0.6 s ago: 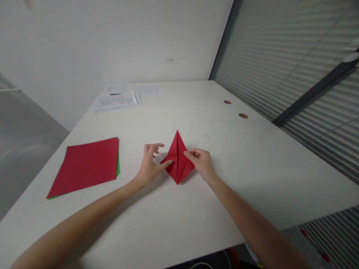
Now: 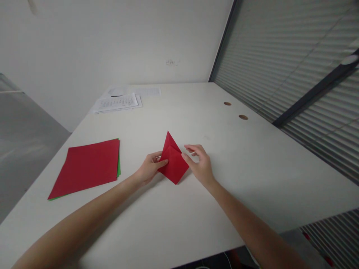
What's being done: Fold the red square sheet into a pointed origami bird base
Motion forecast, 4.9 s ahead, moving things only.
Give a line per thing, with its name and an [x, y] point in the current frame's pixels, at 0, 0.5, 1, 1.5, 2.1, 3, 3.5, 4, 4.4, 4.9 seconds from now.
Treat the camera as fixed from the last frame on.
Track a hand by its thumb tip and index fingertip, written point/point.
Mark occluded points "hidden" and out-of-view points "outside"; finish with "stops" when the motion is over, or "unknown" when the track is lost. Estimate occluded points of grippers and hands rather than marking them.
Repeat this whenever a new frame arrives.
folded red origami paper: [173, 159] [175, 162] [175, 161] [179, 149] [176, 158] [175, 158] [171, 154] [173, 154] [174, 161] [174, 159]
left hand: [172, 160]/[174, 154] [173, 161]/[175, 155] [168, 157]/[165, 149] [172, 158]/[176, 155] [167, 154]/[169, 157] [157, 144]/[159, 150] [152, 142]/[154, 147] [160, 151]/[161, 151] [165, 168]/[172, 167] [174, 174]/[173, 172]
right hand: [183, 154]/[183, 148] [182, 155]/[182, 157] [183, 155]/[183, 157] [176, 167]/[171, 161] [180, 156]/[180, 153] [179, 161]/[179, 156] [182, 159]/[184, 158] [181, 163]/[177, 163] [184, 167]/[172, 163] [184, 171]/[173, 169]

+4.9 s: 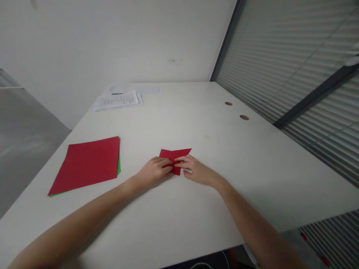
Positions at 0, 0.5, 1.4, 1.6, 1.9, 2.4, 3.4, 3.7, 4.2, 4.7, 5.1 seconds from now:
left hand: [173, 173]/[173, 171] [172, 170]/[171, 166] [169, 168]/[167, 172] [166, 170]/[166, 173] [172, 166]/[168, 170] [169, 164]/[168, 168] [169, 159]/[166, 166] [171, 165]/[168, 167] [171, 165]/[168, 169] [173, 163]/[169, 168] [173, 163]/[168, 168]
right hand: [183, 171]/[173, 167] [181, 162]/[177, 164] [182, 155]/[183, 158] [182, 155]/[183, 158] [182, 156]/[183, 159] [183, 156]/[185, 160] stops

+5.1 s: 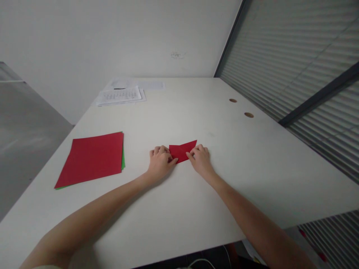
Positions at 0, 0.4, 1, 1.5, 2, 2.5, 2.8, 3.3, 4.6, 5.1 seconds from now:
left hand: [177, 159]/[172, 164] [175, 159]/[171, 162] [174, 159]/[170, 162] [168, 149]/[169, 160] [175, 160]/[171, 164] [173, 163]/[169, 165] [170, 163]/[168, 161] [173, 166]/[170, 165] [177, 163]/[172, 165] [177, 163]/[172, 164]

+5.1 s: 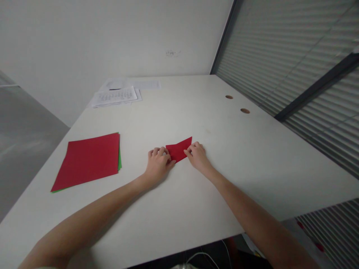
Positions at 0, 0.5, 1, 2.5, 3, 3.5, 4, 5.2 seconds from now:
left hand: [174, 161]/[170, 162] [174, 162]/[170, 162] [171, 160]/[168, 163] [179, 174]/[184, 162] [177, 171]/[185, 162] [174, 170]/[184, 163] [174, 169]/[184, 163] [177, 165]/[179, 164]
right hand: [185, 150]/[186, 153] [185, 150]/[186, 154] [185, 150]/[186, 154] [185, 150]/[186, 154] [183, 154]/[188, 155] [189, 153]/[191, 153] [190, 153]/[178, 154] [182, 156]/[181, 158]

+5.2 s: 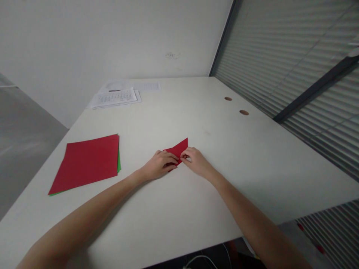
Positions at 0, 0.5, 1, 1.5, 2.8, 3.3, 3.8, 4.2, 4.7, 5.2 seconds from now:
folded red origami paper: [177, 152] [176, 151] [175, 155] [183, 164] [183, 165] [181, 169] stops
left hand: [177, 166]/[178, 166] [177, 169]/[180, 167] [177, 165]/[174, 164] [179, 171]/[179, 166] [174, 166]/[178, 159] [172, 161]/[174, 160] [171, 162]/[172, 161] stops
right hand: [182, 158]/[181, 160] [181, 160]/[180, 162] [178, 166]/[176, 170] [185, 156]/[186, 153] [182, 154]/[180, 152] [178, 160]/[172, 160] [178, 163]/[170, 162] [178, 163]/[168, 160] stops

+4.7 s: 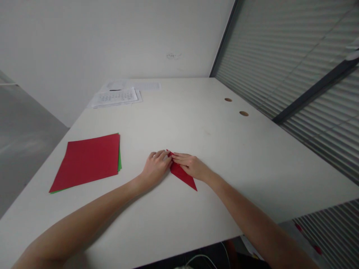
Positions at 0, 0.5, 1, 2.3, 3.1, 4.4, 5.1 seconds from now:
left hand: [171, 162]/[172, 159] [170, 161]/[171, 158] [170, 161]/[170, 160] [172, 160]/[175, 156] [176, 166]/[178, 156] [176, 165]/[177, 158] [174, 165]/[177, 154]
right hand: [179, 164]/[169, 161] [180, 164]/[170, 159] [183, 164]/[174, 164] [182, 165]/[173, 163] [181, 166]/[174, 164] [180, 173]/[177, 166] [177, 178]/[176, 163]

